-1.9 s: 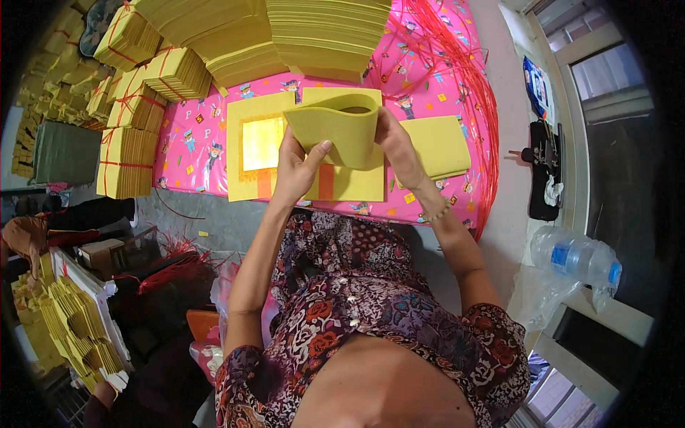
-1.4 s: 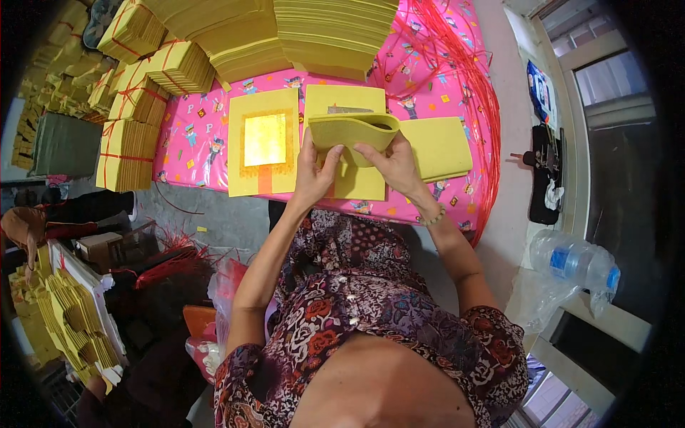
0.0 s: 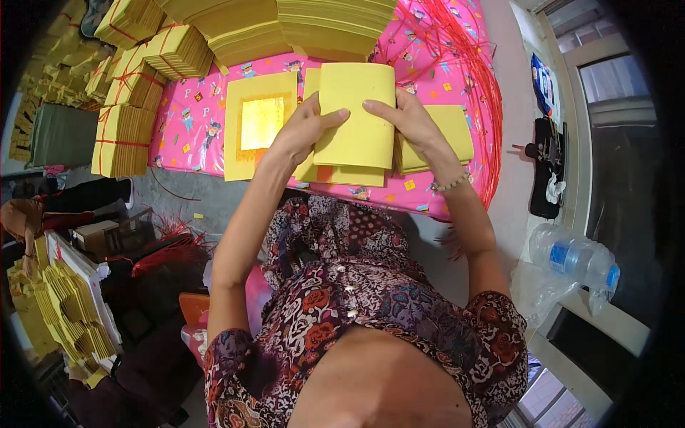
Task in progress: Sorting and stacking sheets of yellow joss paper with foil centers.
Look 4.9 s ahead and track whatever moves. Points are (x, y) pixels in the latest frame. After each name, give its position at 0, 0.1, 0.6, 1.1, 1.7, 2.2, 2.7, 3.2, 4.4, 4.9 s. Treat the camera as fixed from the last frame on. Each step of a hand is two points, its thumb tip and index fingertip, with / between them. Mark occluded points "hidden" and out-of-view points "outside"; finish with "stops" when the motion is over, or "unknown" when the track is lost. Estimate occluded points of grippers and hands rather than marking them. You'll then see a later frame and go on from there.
folded bunch of yellow joss paper: (355, 114) (356, 115) (358, 115) (366, 122) (370, 145) (371, 144) (372, 145) (368, 134) (437, 129) (433, 138)
left hand: (350, 112)/(349, 96) (350, 107)/(348, 97) (354, 110)/(348, 91) (355, 111)/(352, 96) (357, 129)/(352, 102) (358, 128)/(356, 106) (356, 131)/(352, 106) (349, 122)/(344, 101) (412, 119)/(405, 99) (407, 130)/(403, 108)
right hand: (365, 103)/(361, 94) (368, 101)/(361, 93) (369, 106)/(363, 93) (375, 115)/(374, 95) (406, 99)/(392, 102) (394, 140)/(385, 147) (392, 159)/(384, 165) (388, 173)/(380, 172) (464, 136)/(468, 134) (454, 148)/(465, 143)

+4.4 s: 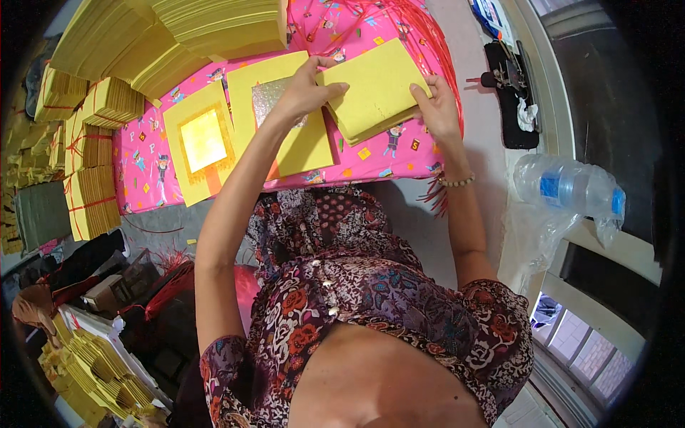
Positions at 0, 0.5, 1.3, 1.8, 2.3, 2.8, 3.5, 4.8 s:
folded bunch of yellow joss paper: (376, 88) (377, 98) (365, 101) (376, 91) stops
left hand: (346, 85)/(335, 68) (347, 98)/(337, 77) (315, 115)/(319, 94) (274, 177)/(270, 159) (272, 181)/(269, 163) (269, 174)/(267, 167) (267, 172)/(266, 167) (258, 158)/(256, 134)
right hand: (410, 85)/(415, 82) (405, 101)/(416, 93) (379, 108)/(390, 80) (330, 151)/(327, 133) (316, 169)/(315, 156) (314, 160)/(318, 155) (313, 159)/(318, 155) (287, 160)/(285, 95)

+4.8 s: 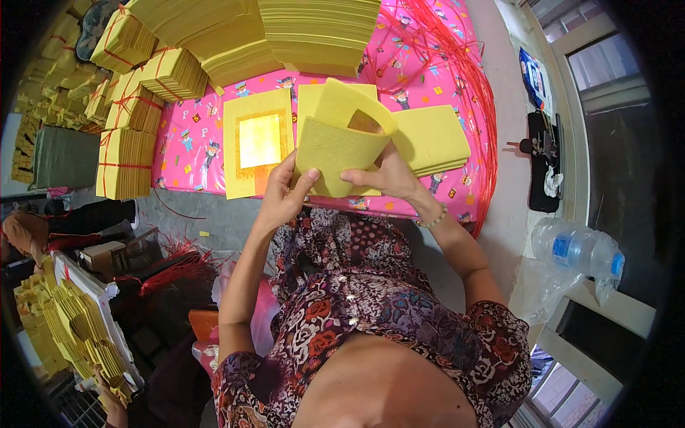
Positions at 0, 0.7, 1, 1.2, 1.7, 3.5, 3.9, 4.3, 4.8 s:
folded bunch of yellow joss paper: (342, 141) (348, 165) (347, 145) (350, 145) (350, 138) (350, 140) (355, 132) (355, 127) (373, 142)
left hand: (317, 171)/(319, 148) (336, 171)/(330, 153) (338, 161)/(331, 142) (341, 149)/(329, 125) (332, 126)/(326, 119) (336, 125)/(342, 115) (336, 119)/(343, 112) (335, 111)/(339, 101) (351, 126)/(352, 111)
right hand: (345, 180)/(354, 120) (346, 180)/(348, 156) (347, 169)/(352, 138) (355, 144)/(359, 121) (359, 124)/(356, 115) (373, 127)/(372, 137) (373, 136)/(373, 145) (377, 150)/(375, 155) (405, 131)/(398, 130)

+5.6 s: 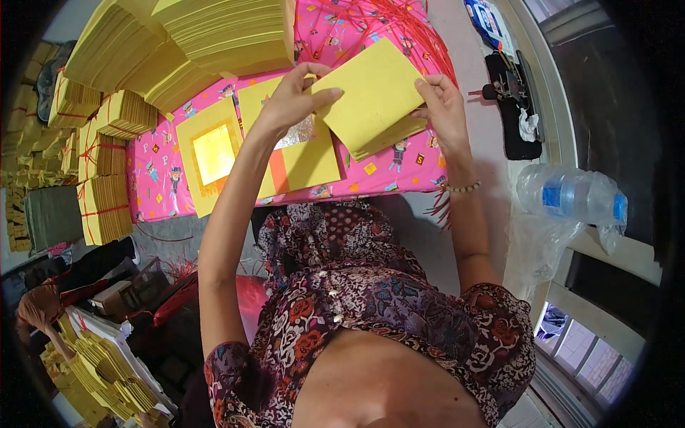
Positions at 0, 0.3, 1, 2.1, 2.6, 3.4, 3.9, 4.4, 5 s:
folded bunch of yellow joss paper: (371, 94) (379, 107) (379, 112) (374, 112) (387, 105) (382, 100) stops
left hand: (342, 91)/(330, 76) (352, 101)/(342, 88) (354, 111)/(345, 92) (295, 173)/(292, 159) (291, 178)/(288, 162) (280, 194)/(278, 172) (278, 192)/(272, 180) (276, 184)/(271, 183) (277, 181)/(270, 183)
right hand: (419, 79)/(417, 80) (417, 102)/(420, 104) (410, 113)/(419, 107) (354, 139)/(351, 109) (368, 129)/(365, 100) (322, 184)/(314, 163) (319, 172)/(324, 168) stops

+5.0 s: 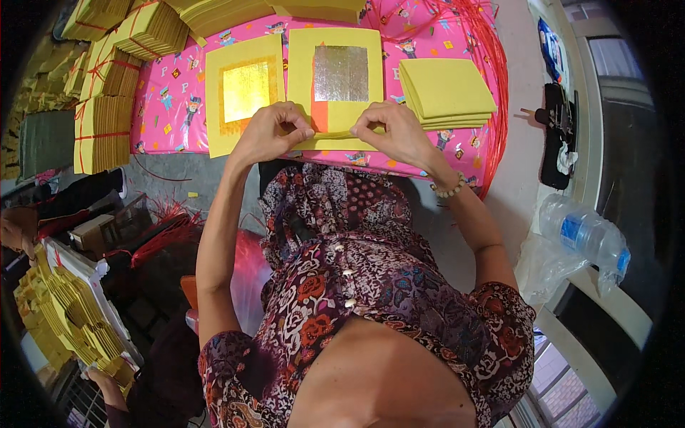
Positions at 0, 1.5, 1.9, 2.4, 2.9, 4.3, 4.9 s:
left hand: (311, 135)/(302, 136) (322, 129)/(321, 130) (320, 129)/(324, 130) (319, 127)/(323, 129) (316, 124)/(321, 123) (312, 117)/(316, 121) (310, 116)/(314, 119)
right hand: (358, 131)/(366, 133) (369, 138)/(372, 132) (341, 145)/(335, 130) (341, 136)/(337, 128) stops

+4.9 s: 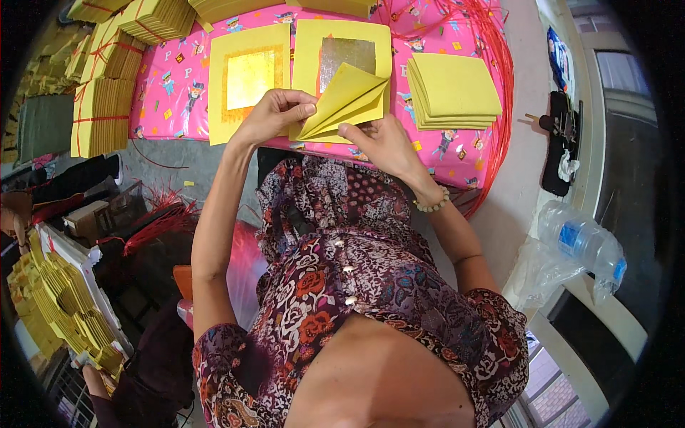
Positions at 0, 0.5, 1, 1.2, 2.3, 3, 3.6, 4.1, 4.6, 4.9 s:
left hand: (315, 108)/(319, 111) (316, 108)/(321, 111) (316, 108)/(321, 111) (314, 108)/(320, 110) (310, 104)/(314, 83) (327, 131)/(325, 105) (311, 142)/(312, 118) (306, 134)/(303, 128) (306, 128)/(303, 126) (305, 129)/(304, 125)
right hand: (344, 128)/(343, 125) (343, 128)/(343, 124) (341, 126)/(343, 124) (336, 118)/(336, 118) (354, 118)/(365, 113) (391, 104)/(394, 89) (358, 144)/(359, 112) (362, 129)/(363, 124) (359, 130)/(366, 121) (359, 132)/(366, 117)

